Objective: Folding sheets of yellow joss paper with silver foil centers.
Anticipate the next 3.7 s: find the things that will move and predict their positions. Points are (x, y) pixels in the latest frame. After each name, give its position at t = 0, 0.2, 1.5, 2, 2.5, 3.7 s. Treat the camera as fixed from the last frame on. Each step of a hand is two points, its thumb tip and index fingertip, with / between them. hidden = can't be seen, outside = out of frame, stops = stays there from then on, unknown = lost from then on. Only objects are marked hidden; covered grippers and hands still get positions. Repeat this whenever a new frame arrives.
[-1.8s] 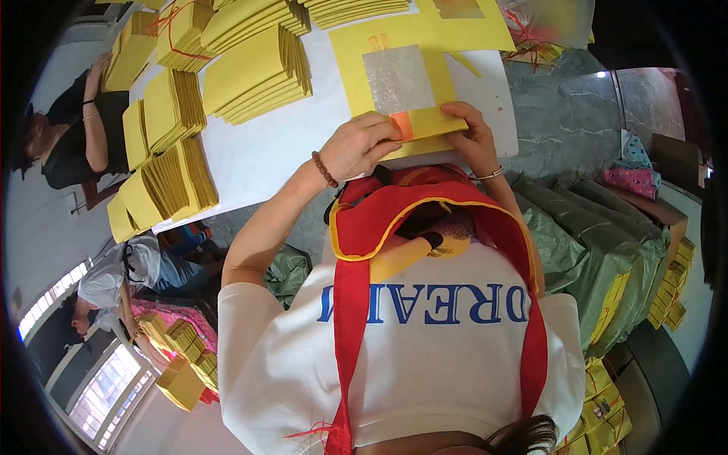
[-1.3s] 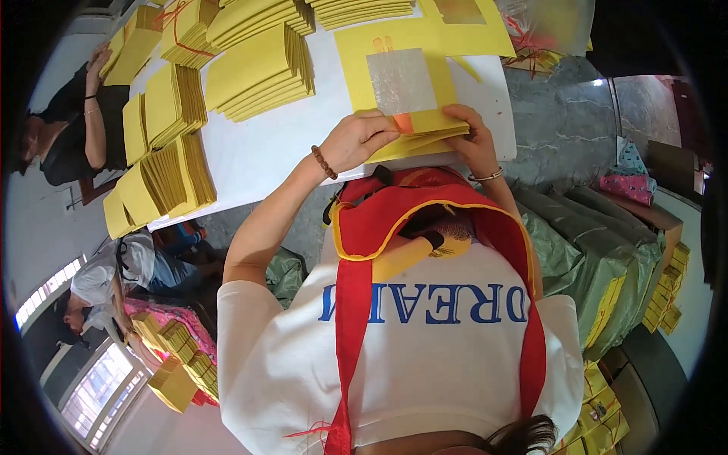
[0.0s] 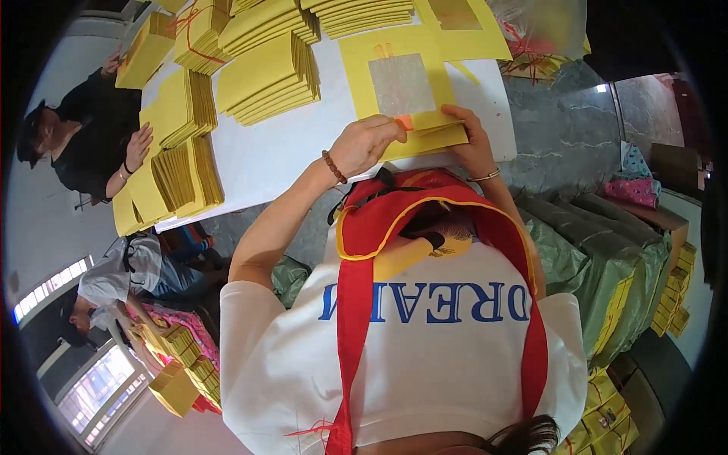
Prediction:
left hand: (392, 139)/(399, 137) (392, 142)/(402, 139) (400, 153)/(402, 144) (398, 145)/(398, 140) stops

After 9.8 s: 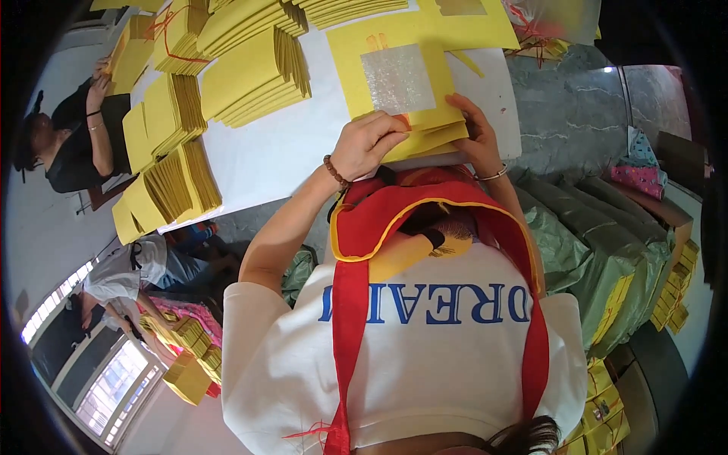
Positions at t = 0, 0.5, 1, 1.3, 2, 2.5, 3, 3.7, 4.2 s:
left hand: (402, 138)/(400, 132) (401, 134)/(399, 130) (400, 132)/(399, 128) (399, 132)/(398, 129) (397, 134)/(397, 131) (396, 129)/(399, 125) (403, 153)/(408, 119) (378, 109)/(382, 113) (369, 101)/(376, 102)
right hand: (450, 140)/(451, 99) (452, 142)/(450, 102) (451, 141)/(449, 101) (453, 135)/(460, 101) (468, 123)/(461, 108) (465, 127)/(459, 104) (461, 125)/(458, 97) (452, 118)/(454, 87) (445, 113)/(457, 70)

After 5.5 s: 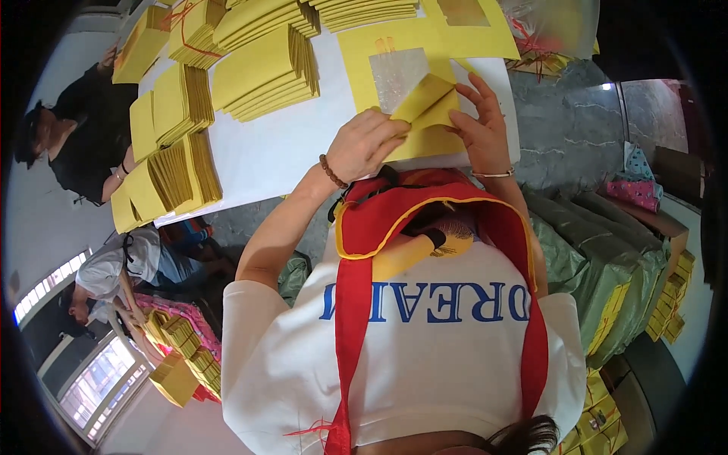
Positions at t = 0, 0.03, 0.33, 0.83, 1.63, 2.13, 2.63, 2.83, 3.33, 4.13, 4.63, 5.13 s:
left hand: (398, 140)/(402, 126) (396, 138)/(400, 123) (382, 116)/(388, 97) (401, 162)/(421, 123) (385, 135)/(394, 127) (399, 159)/(415, 130) (397, 158)/(409, 131) (392, 147)/(398, 134) (386, 135)/(385, 132) (386, 134)/(388, 128) (377, 117)/(376, 88) (389, 127)/(396, 112)
right hand: (456, 110)/(470, 76) (457, 108)/(470, 75) (464, 119)/(472, 95) (461, 127)/(463, 102) (470, 120)/(466, 100) (471, 121)/(467, 100) (477, 116)/(472, 95) (477, 116)/(471, 95) (474, 118)/(468, 97) (463, 125)/(461, 104) (451, 116)/(446, 95) (446, 102)/(438, 83)

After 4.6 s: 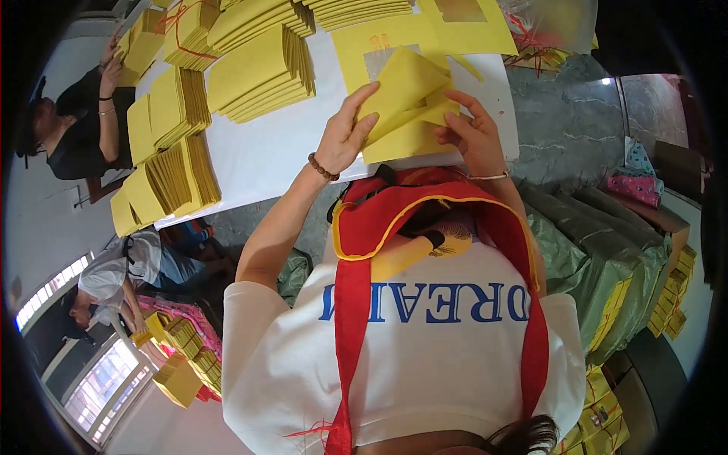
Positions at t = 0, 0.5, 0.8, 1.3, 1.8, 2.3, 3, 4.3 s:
left hand: (374, 116)/(371, 87) (386, 126)/(393, 111) (379, 117)/(377, 90) (378, 116)/(381, 102) (383, 119)/(384, 113) stops
right hand: (448, 114)/(443, 93) (442, 100)/(434, 81) (466, 103)/(462, 86) (463, 106)/(458, 89) (454, 124)/(455, 97) (464, 117)/(457, 100) stops

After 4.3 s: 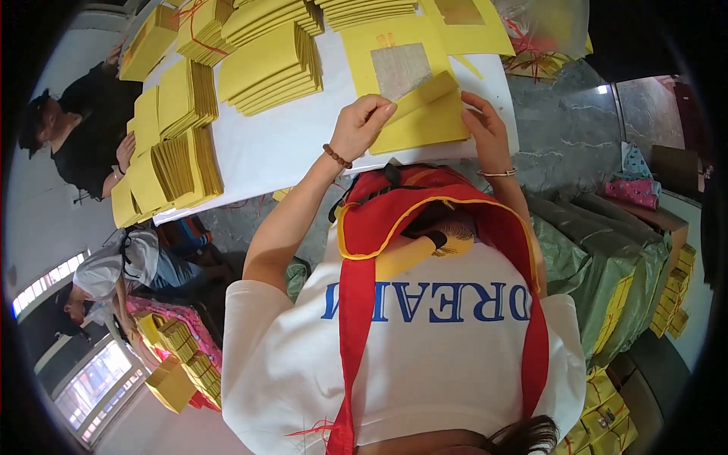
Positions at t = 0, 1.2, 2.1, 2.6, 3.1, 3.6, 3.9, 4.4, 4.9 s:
left hand: (390, 109)/(389, 111) (391, 114)/(396, 115) (389, 113)/(394, 117) (388, 112)/(392, 117) (393, 116)/(396, 117) (407, 155)/(411, 112) (404, 153)/(410, 110) (396, 128)/(404, 110) (406, 141)/(412, 121)

